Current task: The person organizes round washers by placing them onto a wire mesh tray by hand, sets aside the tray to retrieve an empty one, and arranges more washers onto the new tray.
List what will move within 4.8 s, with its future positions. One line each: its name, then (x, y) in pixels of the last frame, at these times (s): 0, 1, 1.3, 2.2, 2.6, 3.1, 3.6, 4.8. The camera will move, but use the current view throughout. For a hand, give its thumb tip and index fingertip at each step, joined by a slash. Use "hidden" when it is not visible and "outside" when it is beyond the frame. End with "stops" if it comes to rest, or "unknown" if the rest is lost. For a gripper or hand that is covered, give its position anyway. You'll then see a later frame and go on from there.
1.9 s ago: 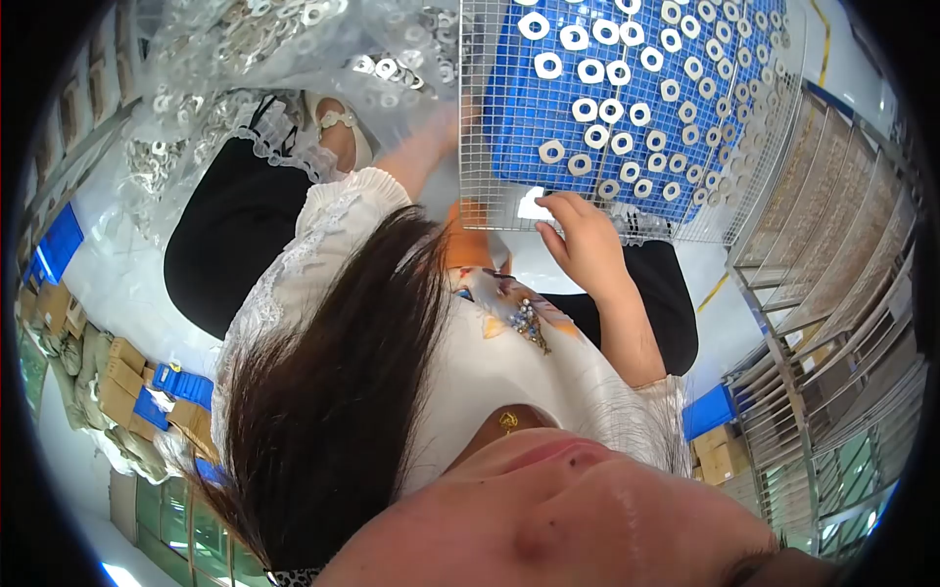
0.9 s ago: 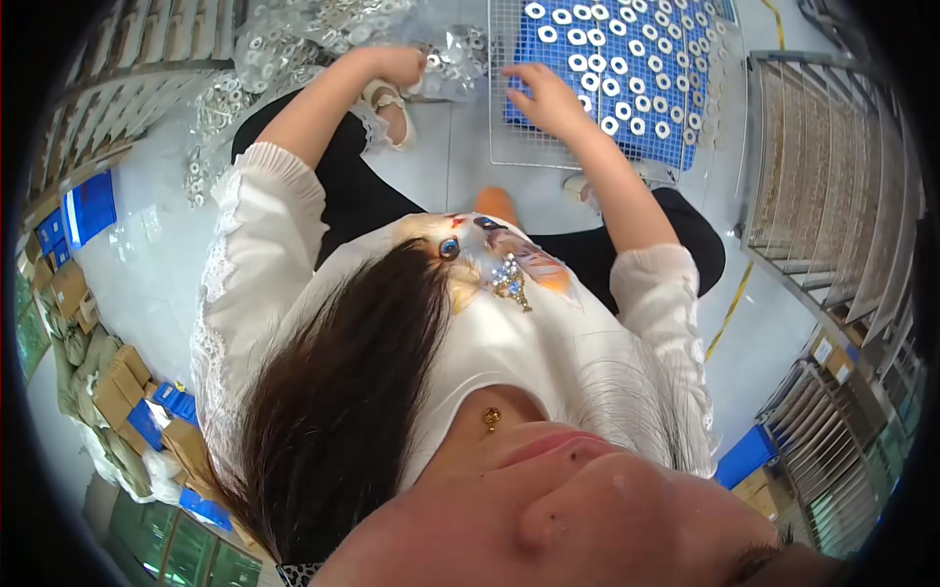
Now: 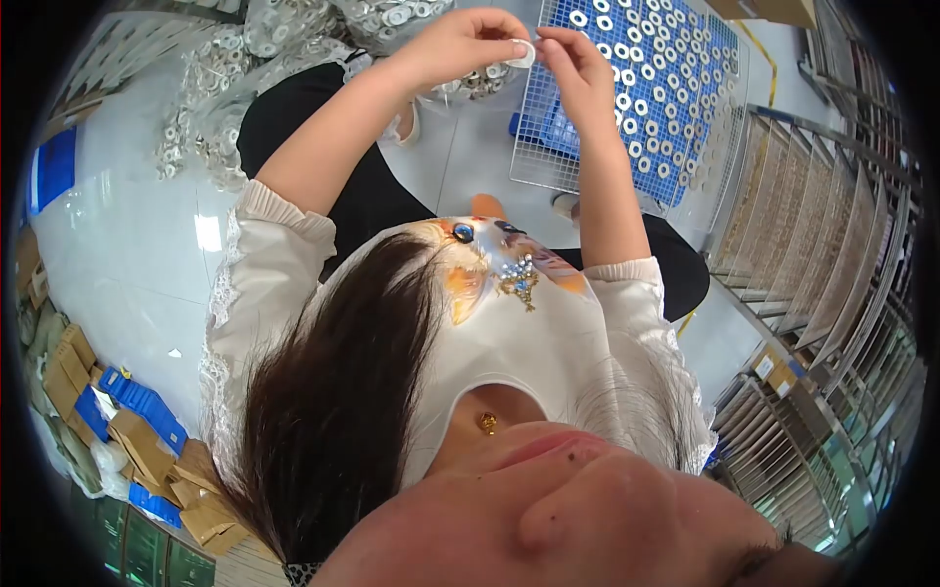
white metal washer: (520, 54) (586, 83) (594, 97) (594, 99) (584, 80) (593, 91) (574, 81) (617, 120)
left hand: (521, 54)/(521, 52) (562, 101)/(579, 58) (565, 78)/(589, 65) (566, 107)/(594, 62) (566, 113)/(593, 50) (576, 92)/(606, 64) (560, 56)/(571, 91) (422, 65)/(440, 42)
right hand: (543, 48)/(539, 36) (591, 88)/(608, 81) (581, 99)/(598, 87) (589, 100)/(611, 99) (588, 95)/(627, 85) (593, 97)/(631, 80) (589, 96)/(597, 75) (603, 129)/(618, 119)

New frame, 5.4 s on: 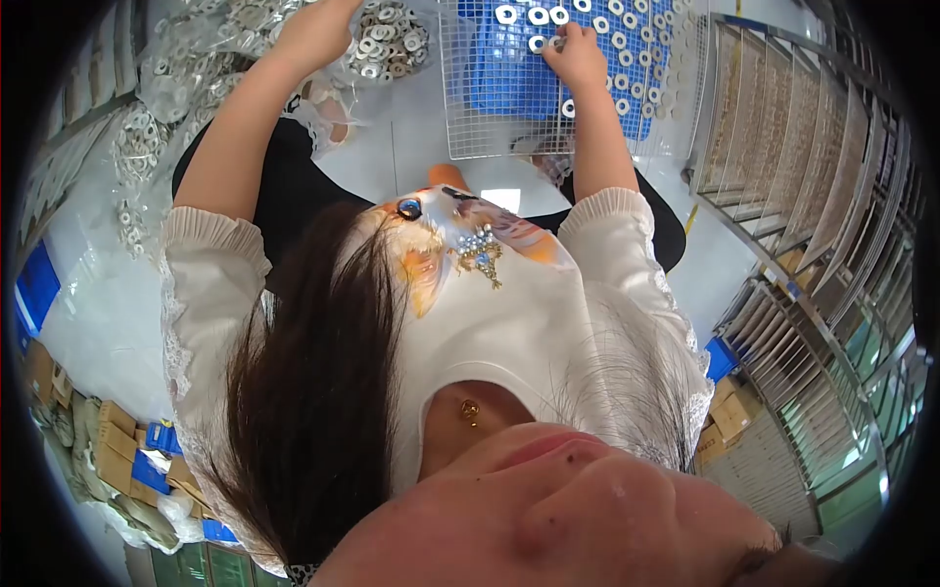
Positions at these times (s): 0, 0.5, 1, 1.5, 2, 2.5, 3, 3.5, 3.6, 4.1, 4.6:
clear plastic bag of washers: (389, 47) (388, 50) (377, 49) (382, 49) (401, 47) (406, 49) (410, 49) (403, 57) (404, 58) (393, 64) (408, 53)
left hand: (342, 23)/outside (365, 30)/outside (329, 41)/outside (352, 19)/outside (364, 11)/outside (378, 12)/outside stops
right hand: (549, 48)/(564, 32) (532, 53)/(553, 37) (531, 55)/(555, 44) (525, 41)/(548, 29) (503, 16)/outside (593, 62)/(609, 52) (568, 74)/(582, 62) (577, 101)/(593, 90) (569, 108)/(585, 95) (502, 75)/(511, 61) (575, 89)/(593, 78)

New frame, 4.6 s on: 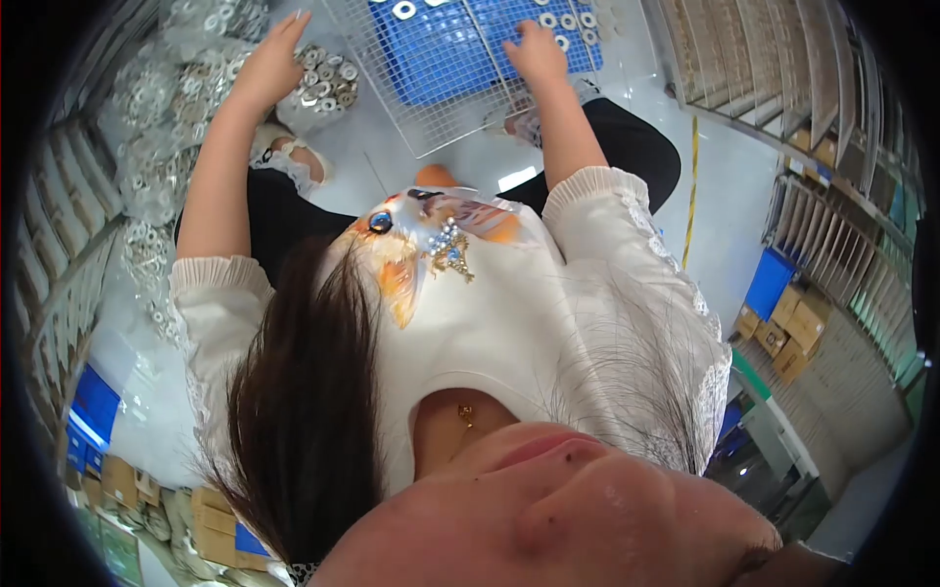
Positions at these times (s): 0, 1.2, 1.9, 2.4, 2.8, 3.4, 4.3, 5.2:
clear plastic bag of washers: (323, 85) (328, 76) (311, 84) (302, 91) (315, 87) (326, 75) (333, 71) (333, 74)
left hand: (287, 62)/(309, 11) (300, 65)/(310, 19) (286, 78)/(294, 32) (286, 70)/(290, 35) (278, 74)/(293, 29) (283, 62)/(299, 16) (290, 54)/(311, 13) (290, 58)/(313, 15)
right hand: (499, 46)/(512, 28) (513, 25)/(532, 16) (434, 5)/outside (395, 21)/outside (319, 58)/(328, 39) (432, 5)/outside (563, 21)/(575, 13) (589, 35)/(604, 37)

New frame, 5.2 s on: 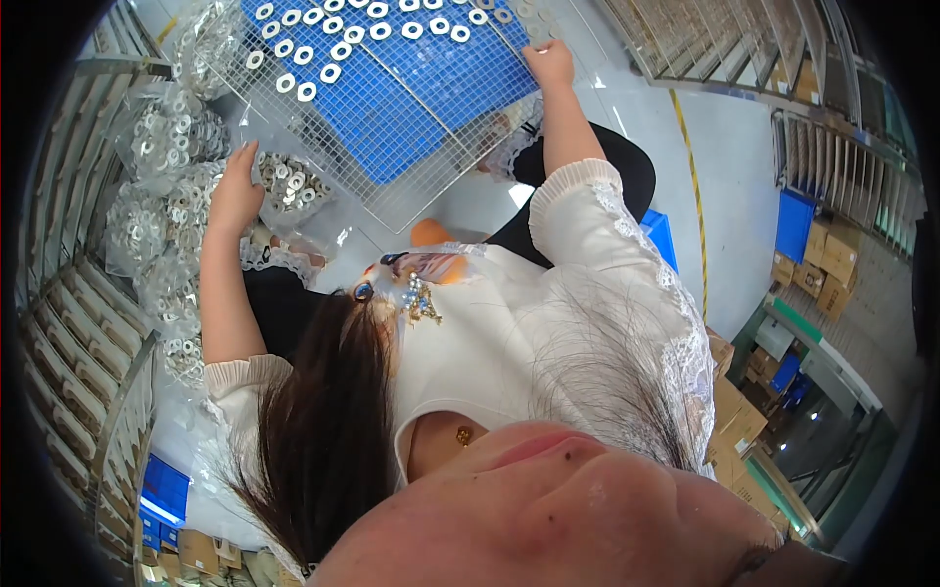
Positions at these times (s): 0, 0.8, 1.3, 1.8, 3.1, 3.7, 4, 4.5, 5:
clear plastic bag of washers: (292, 188) (291, 179) (290, 176) (287, 176) (274, 199) (287, 183) (284, 178) (282, 184) (281, 189)
left hand: (248, 187)/(253, 140) (252, 188)/(256, 143) (253, 187)/(258, 143) (250, 189)/(255, 144) (234, 206)/(230, 161) (247, 189)/(249, 148) (248, 190)/(250, 148) unknown
right hand: (523, 53)/(540, 48) (537, 27)/(557, 23) (537, 15)/(556, 11) (518, 10)/(541, 1) (348, 82)/(351, 64) (505, 25)/(515, 6) (493, 17)/(497, 2) (474, 11)/(482, 7) (452, 41)/(459, 24)

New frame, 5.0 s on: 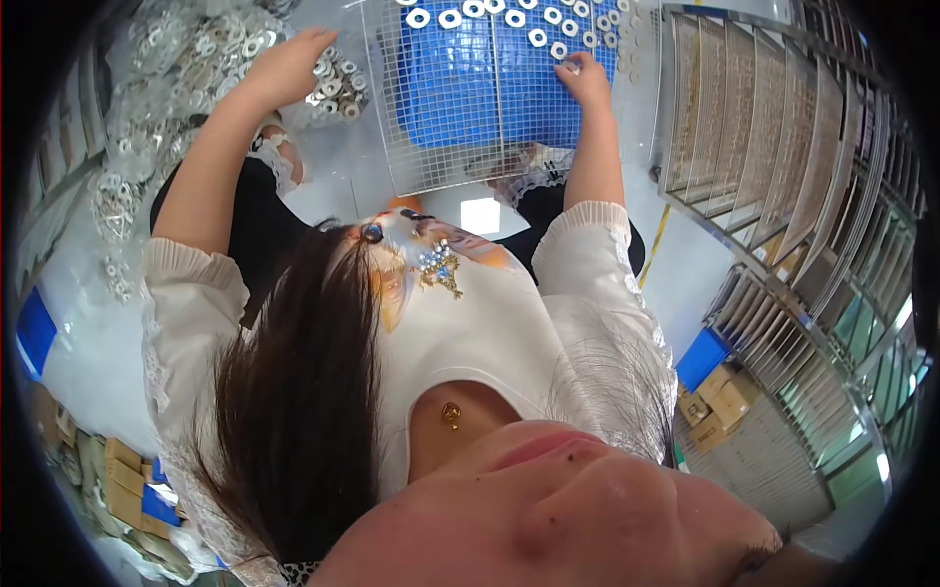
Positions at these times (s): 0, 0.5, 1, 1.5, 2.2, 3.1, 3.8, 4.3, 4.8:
clear plastic bag of washers: (336, 88) (324, 97) (316, 100) (308, 102) (307, 107) (304, 107) (308, 111) (300, 110) (298, 110)
right hand: (559, 70)/(573, 60) (543, 50)/(564, 41) (532, 42)/(550, 35) (477, 33)/(484, 22) (471, 1)/outside (485, 14)/outside (323, 84)/(332, 56) (435, 26)/(448, 6) (453, 10)/outside

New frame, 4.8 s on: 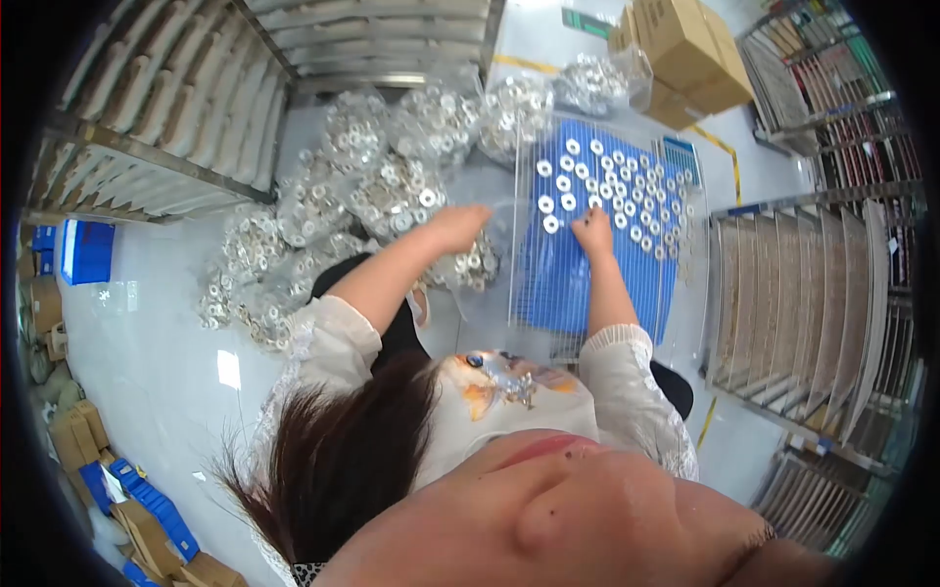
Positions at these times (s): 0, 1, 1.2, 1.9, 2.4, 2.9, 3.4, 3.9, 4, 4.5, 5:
clear plastic bag of washers: (467, 263) (477, 259) (475, 260) (475, 264) (475, 261) (478, 254) (485, 252) (486, 251) (486, 251) (487, 249) (477, 254)
white metal washer: (551, 223) (544, 204) (559, 210) (554, 215) hidden hidden hidden hidden hidden hidden hidden
right hand: (574, 222)/(586, 211) (540, 210)/(551, 198) (548, 214)/(560, 208) (545, 220)/(560, 211) (489, 242)/(494, 218) (556, 199)/(571, 189) (568, 172)/(577, 163) (563, 166)/(567, 153) (561, 164)/(566, 153) (565, 151)/(578, 142) (537, 174)/(546, 161)

